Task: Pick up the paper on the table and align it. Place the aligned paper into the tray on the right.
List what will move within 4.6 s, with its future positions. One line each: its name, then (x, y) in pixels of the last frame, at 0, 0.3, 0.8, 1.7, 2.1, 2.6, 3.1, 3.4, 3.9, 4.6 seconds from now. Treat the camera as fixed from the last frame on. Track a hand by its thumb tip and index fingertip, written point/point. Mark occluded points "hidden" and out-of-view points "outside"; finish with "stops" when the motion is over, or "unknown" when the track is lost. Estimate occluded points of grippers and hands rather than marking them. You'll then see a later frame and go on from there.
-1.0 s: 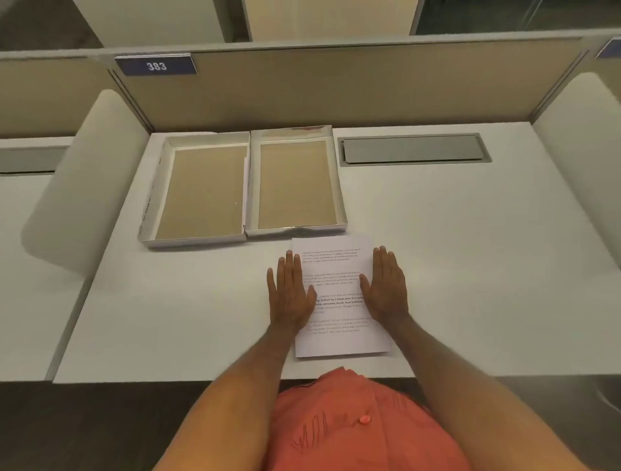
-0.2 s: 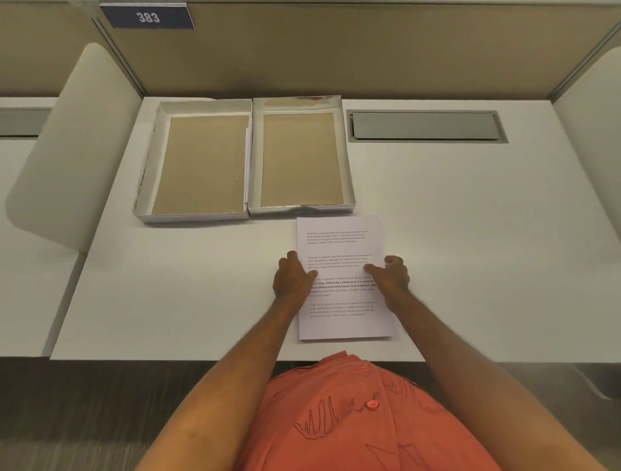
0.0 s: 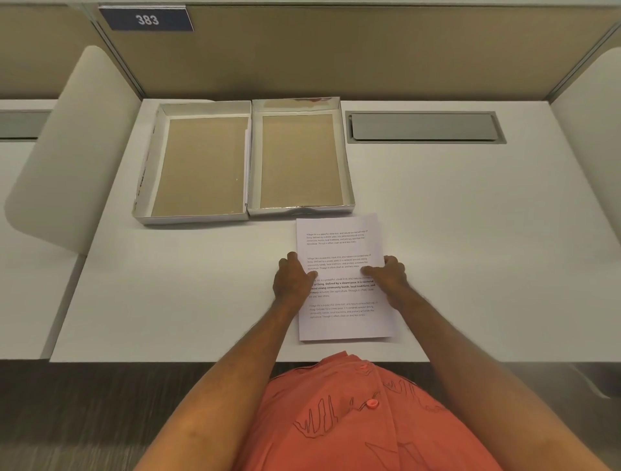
stack of printed paper: (343, 277) (342, 276) (342, 274) (368, 246) (362, 257) (359, 265) (316, 143) (293, 119) (288, 122) (278, 109)
left hand: (315, 272)/(296, 261) (316, 272)/(297, 261) (316, 272)/(298, 261) (322, 255)/(318, 236) (320, 266)/(324, 247) (314, 286)/(320, 279) (283, 207)/(283, 194) (274, 167)/(273, 164) (275, 182)/(266, 177) (275, 182)/(272, 160)
right hand: (364, 270)/(380, 264) (363, 271)/(377, 262) (371, 269)/(370, 260) (406, 259)/(412, 236) (393, 273)/(399, 246) (381, 278)/(380, 265) (354, 198)/(356, 187) (335, 159)/(340, 156) (328, 174)/(335, 168) (316, 175)/(322, 160)

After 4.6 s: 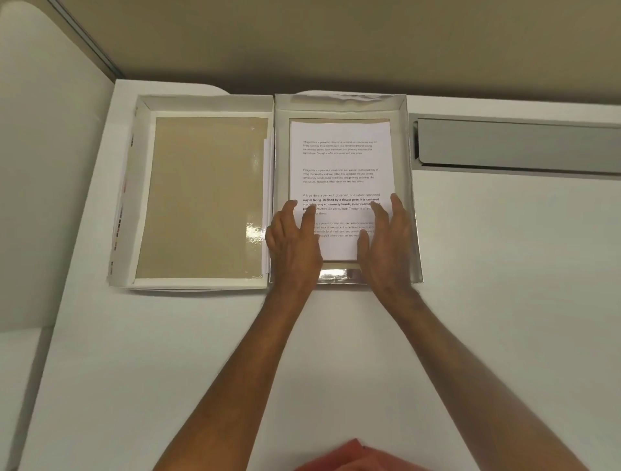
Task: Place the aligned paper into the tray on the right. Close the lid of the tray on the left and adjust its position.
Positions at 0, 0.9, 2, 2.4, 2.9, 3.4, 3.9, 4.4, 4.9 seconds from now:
stack of printed paper: (342, 189) (303, 251) (303, 251) hidden hidden hidden hidden hidden hidden
white cardboard tray lid with floral trim: (199, 194) (204, 195) (301, 141) (337, 184) (339, 186) stops
left hand: (309, 238)/(306, 206) (205, 289)/(172, 290) (291, 284)/(256, 247) (319, 298)/(312, 259) (298, 288)/(252, 253) (293, 289)/(265, 255) (288, 288)/(264, 254) (285, 286)/(262, 253) (290, 290)/(263, 252)
right hand: (369, 233)/(378, 208) (267, 288)/(270, 255) (337, 269)/(329, 249) (429, 262)/(424, 249) (424, 261)/(424, 244) (431, 268)/(421, 258) (421, 275)/(422, 288) (420, 274)/(416, 288) (419, 272)/(407, 267)

